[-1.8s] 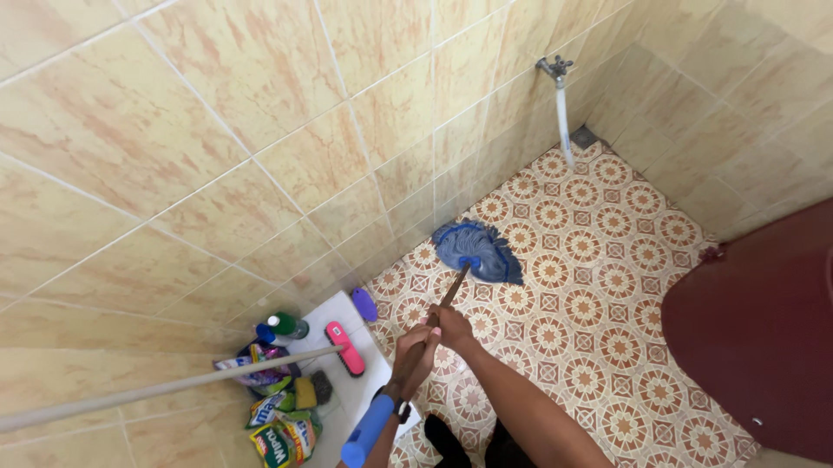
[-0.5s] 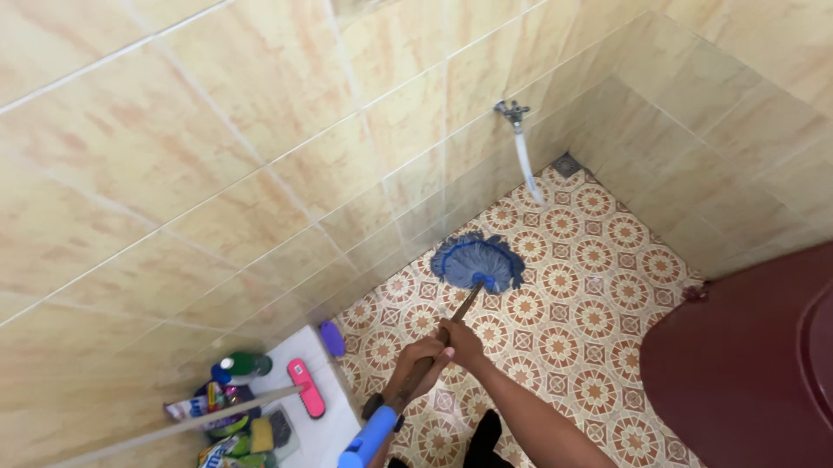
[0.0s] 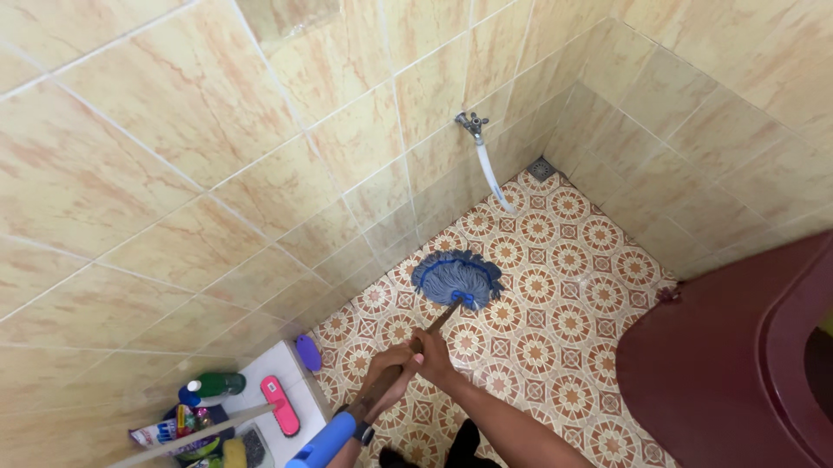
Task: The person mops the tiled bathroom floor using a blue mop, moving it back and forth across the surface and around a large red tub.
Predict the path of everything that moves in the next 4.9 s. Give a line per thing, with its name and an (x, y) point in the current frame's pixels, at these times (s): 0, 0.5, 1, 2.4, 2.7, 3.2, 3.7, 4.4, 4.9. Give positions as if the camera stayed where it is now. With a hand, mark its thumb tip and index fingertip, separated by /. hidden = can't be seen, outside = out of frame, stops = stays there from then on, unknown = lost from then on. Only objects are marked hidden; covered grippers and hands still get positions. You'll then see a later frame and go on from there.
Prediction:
blue mop with wooden handle: (444, 317) (451, 284) (451, 266) (488, 237) (491, 246) (502, 223) (520, 226) (535, 218) (547, 212)
left hand: (420, 357)/(406, 370) (439, 329)/(436, 341) (435, 304)/(428, 315) (472, 264)/(468, 272) (472, 271)/(468, 278) (494, 260)/(489, 269) (521, 263)/(507, 273) (553, 247)/(538, 256) (559, 265)/(552, 263)
right hand: (407, 354)/(414, 331) (420, 317)/(427, 311) (424, 301)/(428, 298) (457, 275)/(465, 275) (460, 285)/(466, 280) (474, 263)/(478, 258) (490, 270)/(493, 265) (512, 258)/(513, 258) (521, 255)/(525, 251)

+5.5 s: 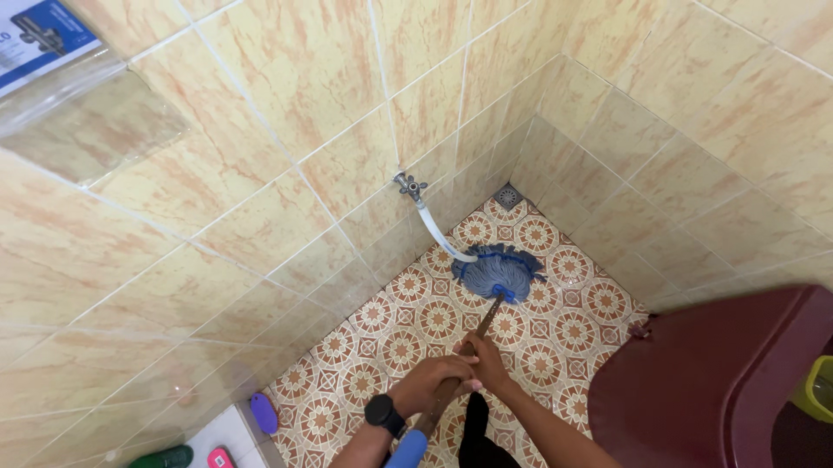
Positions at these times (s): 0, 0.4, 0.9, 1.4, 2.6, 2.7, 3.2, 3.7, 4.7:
blue mop with wooden handle: (488, 319) (503, 281) (505, 291) (512, 303) (540, 325) (541, 321) (583, 310) (568, 339) (594, 333)
left hand: (478, 391)/(471, 388) (497, 356)/(491, 355) (486, 364)/(476, 361) (483, 360)/(486, 356) (517, 386)/(513, 380) (522, 384)/(514, 386) (580, 378)/(573, 366) (563, 408)/(550, 405) (590, 402)/(575, 398)
right hand: (459, 357)/(461, 348) (475, 313)/(475, 312) (473, 329)/(477, 323) (472, 337)/(477, 326) (488, 351)/(497, 347) (490, 346)/(499, 341) (554, 323)/(548, 331) (525, 359)/(523, 360) (551, 359)/(551, 353)

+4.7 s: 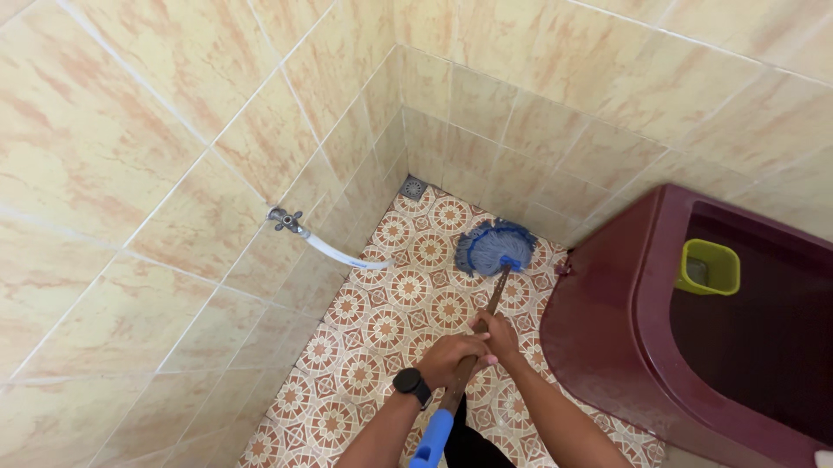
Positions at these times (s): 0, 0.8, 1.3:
blue mop with wooden handle: (496, 294) (473, 358) (515, 313)
left hand: (495, 364)/(484, 365) (442, 422)/(433, 419) (497, 381)/(499, 378)
right hand: (475, 329)/(474, 323) (433, 373)/(439, 368) (484, 341)/(486, 334)

